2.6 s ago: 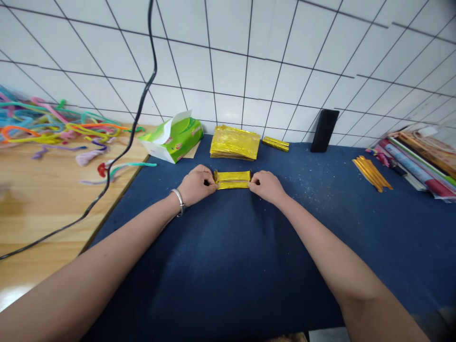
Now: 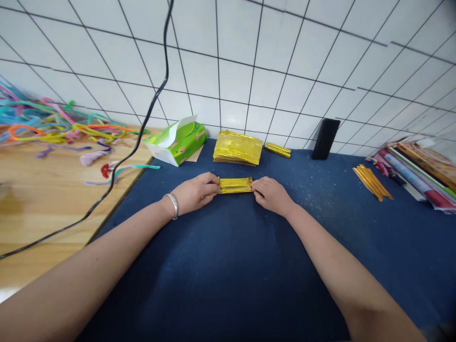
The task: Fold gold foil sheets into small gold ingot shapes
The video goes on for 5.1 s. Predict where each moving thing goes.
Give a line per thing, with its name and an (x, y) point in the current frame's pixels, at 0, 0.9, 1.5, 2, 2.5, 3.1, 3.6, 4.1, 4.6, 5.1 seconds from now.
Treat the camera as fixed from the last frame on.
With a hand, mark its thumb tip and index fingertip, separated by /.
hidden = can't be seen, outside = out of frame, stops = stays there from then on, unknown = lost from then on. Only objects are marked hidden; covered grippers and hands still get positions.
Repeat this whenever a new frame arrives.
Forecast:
left hand: (215, 193)/(221, 193) (215, 185)/(216, 186) (217, 187)/(215, 188) (216, 186)/(214, 187) (215, 183)/(217, 184) (213, 183)/(216, 180) (213, 190)/(219, 187) (216, 196)/(221, 198) (231, 193)/(227, 187) (229, 191)/(233, 187)
right hand: (258, 192)/(253, 192) (259, 186)/(255, 186) (257, 184)/(254, 185) (255, 183)/(253, 183) (256, 186)/(252, 185) (257, 184)/(248, 174) (256, 185)/(250, 182) (257, 190)/(250, 191) (244, 192)/(249, 189) (245, 189)/(246, 187)

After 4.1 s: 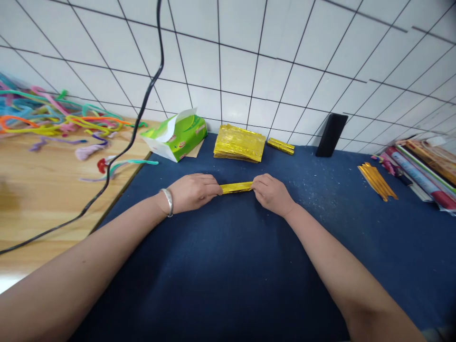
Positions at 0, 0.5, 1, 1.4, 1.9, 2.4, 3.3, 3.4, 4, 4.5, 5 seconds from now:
left hand: (217, 195)/(221, 196) (232, 191)/(228, 185) (230, 189)/(234, 185) (229, 191)/(232, 190) (224, 191)/(230, 188) (225, 191)/(234, 187) (220, 192)/(223, 193) (218, 192)/(222, 194) (230, 200)/(234, 190) (237, 214)/(236, 190) (222, 201)/(224, 197)
right hand: (259, 189)/(252, 190) (245, 190)/(251, 188) (247, 187)/(247, 185) (248, 188)/(248, 188) (253, 190)/(247, 185) (253, 189)/(247, 186) (255, 190)/(248, 189) (257, 190)/(248, 189) (249, 196)/(243, 187) (235, 206)/(234, 185) (255, 197)/(248, 184)

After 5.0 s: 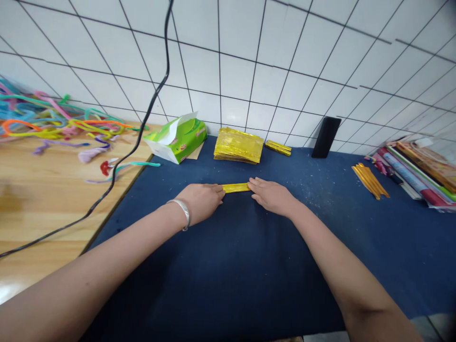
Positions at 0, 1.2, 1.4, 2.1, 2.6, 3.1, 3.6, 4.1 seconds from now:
left hand: (223, 200)/(225, 197) (218, 191)/(221, 189) (217, 188)/(222, 187) (230, 191)/(230, 192) (231, 192)/(232, 190) (221, 187)/(227, 186) (220, 185)/(212, 185) (219, 184)/(220, 181)
right hand: (255, 196)/(248, 184) (255, 189)/(251, 188) (253, 191)/(251, 189) (243, 195)/(243, 191) (247, 192)/(245, 194) (250, 192)/(249, 192) (251, 188)/(259, 188) (253, 187)/(254, 181)

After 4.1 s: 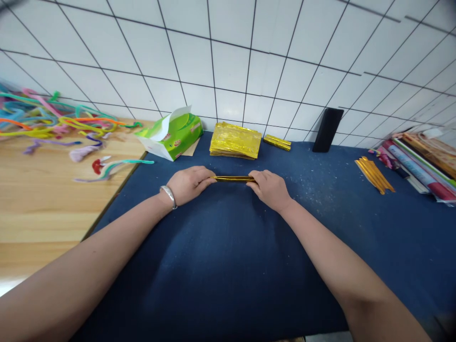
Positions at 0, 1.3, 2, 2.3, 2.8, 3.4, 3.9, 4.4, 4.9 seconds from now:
folded gold foil sheet: (234, 179) (232, 182) stops
left hand: (214, 181)/(216, 178) (214, 189)/(216, 188) (216, 191)/(220, 189) (218, 192)/(222, 191) (218, 192)/(221, 192) (222, 193)/(228, 193) (216, 198)/(225, 200) (212, 196)/(221, 197) (211, 193)/(217, 193)
right hand: (250, 184)/(251, 177) (253, 189)/(248, 186) (251, 193)/(248, 192) (248, 194)/(245, 192) (246, 194)/(248, 196) (246, 194)/(239, 194) (248, 195)/(241, 198) (258, 194)/(246, 193) (255, 191)/(248, 191)

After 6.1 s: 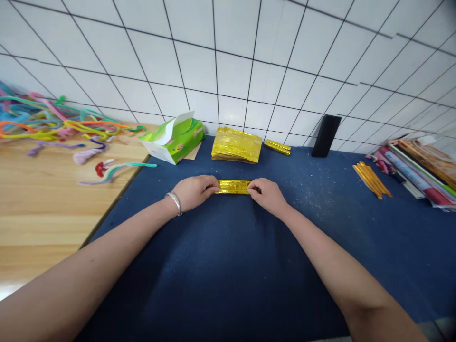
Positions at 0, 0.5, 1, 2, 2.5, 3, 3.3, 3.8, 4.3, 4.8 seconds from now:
folded gold foil sheet: (233, 187) (232, 188) (232, 189) (230, 190) (234, 189) (232, 196) (230, 201) (233, 198) (234, 196) (233, 188)
left hand: (218, 188)/(217, 189) (216, 190)/(214, 192) (216, 192)/(219, 193) (219, 207)/(224, 198) (223, 195)/(225, 187) (227, 195)/(237, 185) (227, 196)/(238, 191) (219, 196)/(222, 201) (222, 216)/(231, 204) (213, 191)/(223, 191)
right hand: (252, 190)/(250, 192) (252, 191)/(250, 192) (250, 190)/(248, 192) (257, 198)/(248, 200) (244, 215)/(246, 218) (228, 235)/(218, 238) (254, 193)/(238, 183) (251, 191)/(243, 182) stops

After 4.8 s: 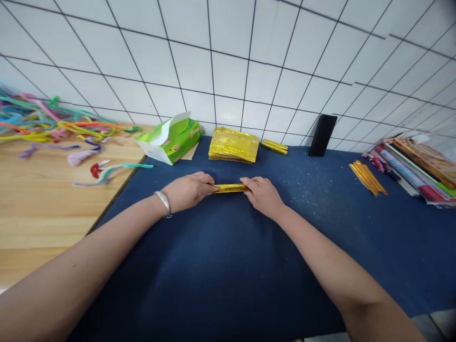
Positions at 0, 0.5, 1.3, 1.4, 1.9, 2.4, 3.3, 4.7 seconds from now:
left hand: (210, 191)/(220, 191) (211, 191)/(212, 193) (213, 190)/(210, 190) (213, 190)/(213, 189) (213, 192)/(219, 191) (210, 192)/(225, 192) (214, 190)/(222, 191) (211, 191)/(221, 189)
right hand: (248, 192)/(242, 181) (246, 190)/(244, 193) (246, 186)/(247, 189) (246, 186)/(245, 186) (245, 189)/(243, 190) (248, 189)/(243, 190) (241, 192)/(241, 191) (240, 197)/(236, 188)

